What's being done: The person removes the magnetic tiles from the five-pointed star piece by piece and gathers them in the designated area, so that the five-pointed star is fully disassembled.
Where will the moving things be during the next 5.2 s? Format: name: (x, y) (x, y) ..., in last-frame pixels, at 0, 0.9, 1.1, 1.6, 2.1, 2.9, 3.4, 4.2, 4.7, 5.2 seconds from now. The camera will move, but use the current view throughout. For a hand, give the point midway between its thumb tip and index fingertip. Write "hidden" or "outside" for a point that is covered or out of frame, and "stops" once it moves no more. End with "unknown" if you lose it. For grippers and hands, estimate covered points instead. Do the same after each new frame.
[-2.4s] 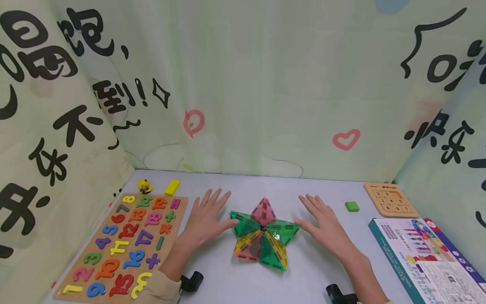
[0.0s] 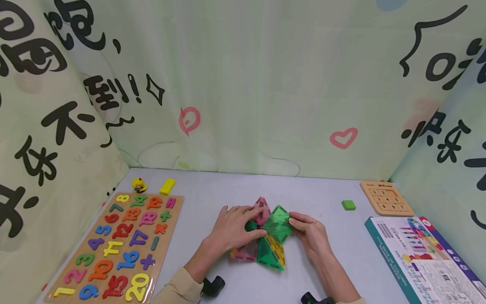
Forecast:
green triangular tile: (279, 216) (281, 207) (286, 200) (289, 194) stops
green triangular tile: (279, 231) (279, 231) (279, 231) (279, 231) (279, 231) (279, 232) (279, 232) (279, 228) (287, 215) (289, 210)
right hand: (294, 214) (297, 205) (302, 197) (304, 191) (306, 195) (289, 226) (292, 225) (294, 222) (302, 211) (305, 205)

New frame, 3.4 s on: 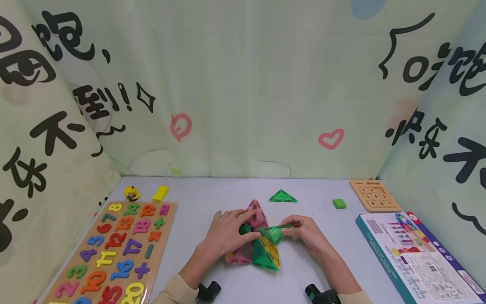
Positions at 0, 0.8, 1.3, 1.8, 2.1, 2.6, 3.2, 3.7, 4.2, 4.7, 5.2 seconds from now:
green triangular tile: (273, 233) (273, 229) (280, 216) (282, 211) stops
pink equilateral triangle tile: hidden hidden (264, 229) (264, 229) (264, 229) (264, 229) (265, 229) (264, 229) (275, 228) (282, 229) (281, 230)
right hand: (285, 226) (288, 223) (294, 211) (297, 205) (297, 206) (278, 227) (278, 229) (271, 229) (284, 222) (294, 223) (291, 226)

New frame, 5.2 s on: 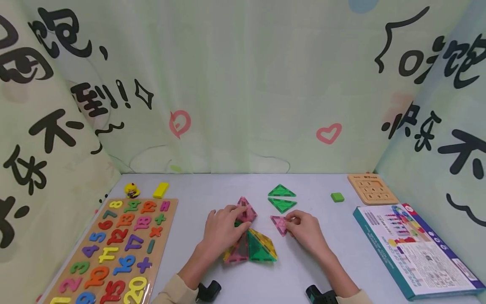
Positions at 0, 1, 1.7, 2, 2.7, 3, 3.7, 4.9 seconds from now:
yellow triangular tile: (267, 241) (266, 239) (285, 220) (311, 202) (313, 196) stops
green triangular tile: (258, 250) (258, 250) (258, 250) (258, 250) (258, 250) (258, 250) (255, 247) (266, 240)
right hand: (290, 220) (276, 235) (296, 213) (320, 199) (327, 195) (313, 202) (266, 246) (279, 236)

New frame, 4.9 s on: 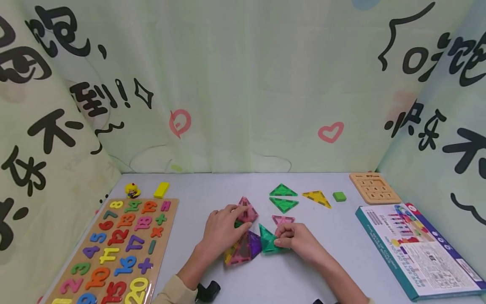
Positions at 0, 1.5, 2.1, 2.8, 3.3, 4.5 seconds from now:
green triangular tile: (268, 241) (312, 211) (316, 213) stops
purple triangular tile: (254, 244) (254, 244) (257, 242) (257, 244) (259, 244) (310, 233)
right hand: (281, 237) (321, 207) (265, 238) (266, 240) (270, 239) (318, 228)

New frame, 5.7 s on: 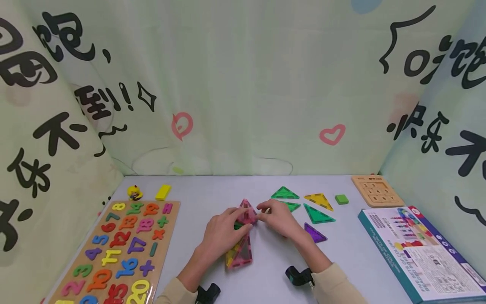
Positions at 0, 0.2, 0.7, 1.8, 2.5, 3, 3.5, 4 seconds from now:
pink right triangle tile: (251, 212) (250, 212) (249, 211) (250, 209) (252, 192) stops
pink right triangle tile: (243, 205) (243, 205) (243, 205) (243, 205) (243, 205) (243, 205) (239, 216) (239, 220)
right hand: (263, 212) (257, 211) (257, 211) (259, 204) (263, 185) (259, 183) (254, 210) (250, 208)

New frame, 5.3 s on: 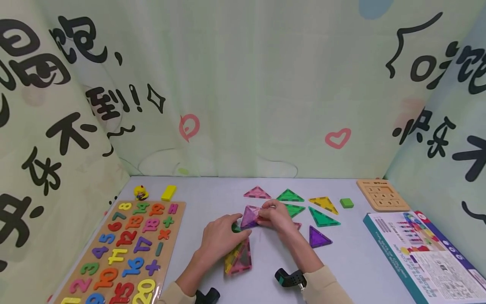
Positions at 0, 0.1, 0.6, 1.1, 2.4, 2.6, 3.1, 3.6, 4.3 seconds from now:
multicolored magnetic tile star: (238, 249) (238, 249) (238, 249) (238, 250) (233, 254) stops
purple triangular tile: (248, 222) (247, 223) (250, 223) (250, 223) (247, 228) (249, 229) (256, 227) stops
left hand: (252, 221) (252, 220) (252, 221) (254, 227) (251, 232) (251, 232) unknown
right hand: (266, 208) (265, 208) (268, 206) (268, 204) (250, 226) (253, 227) (265, 222) (259, 225) (248, 254)

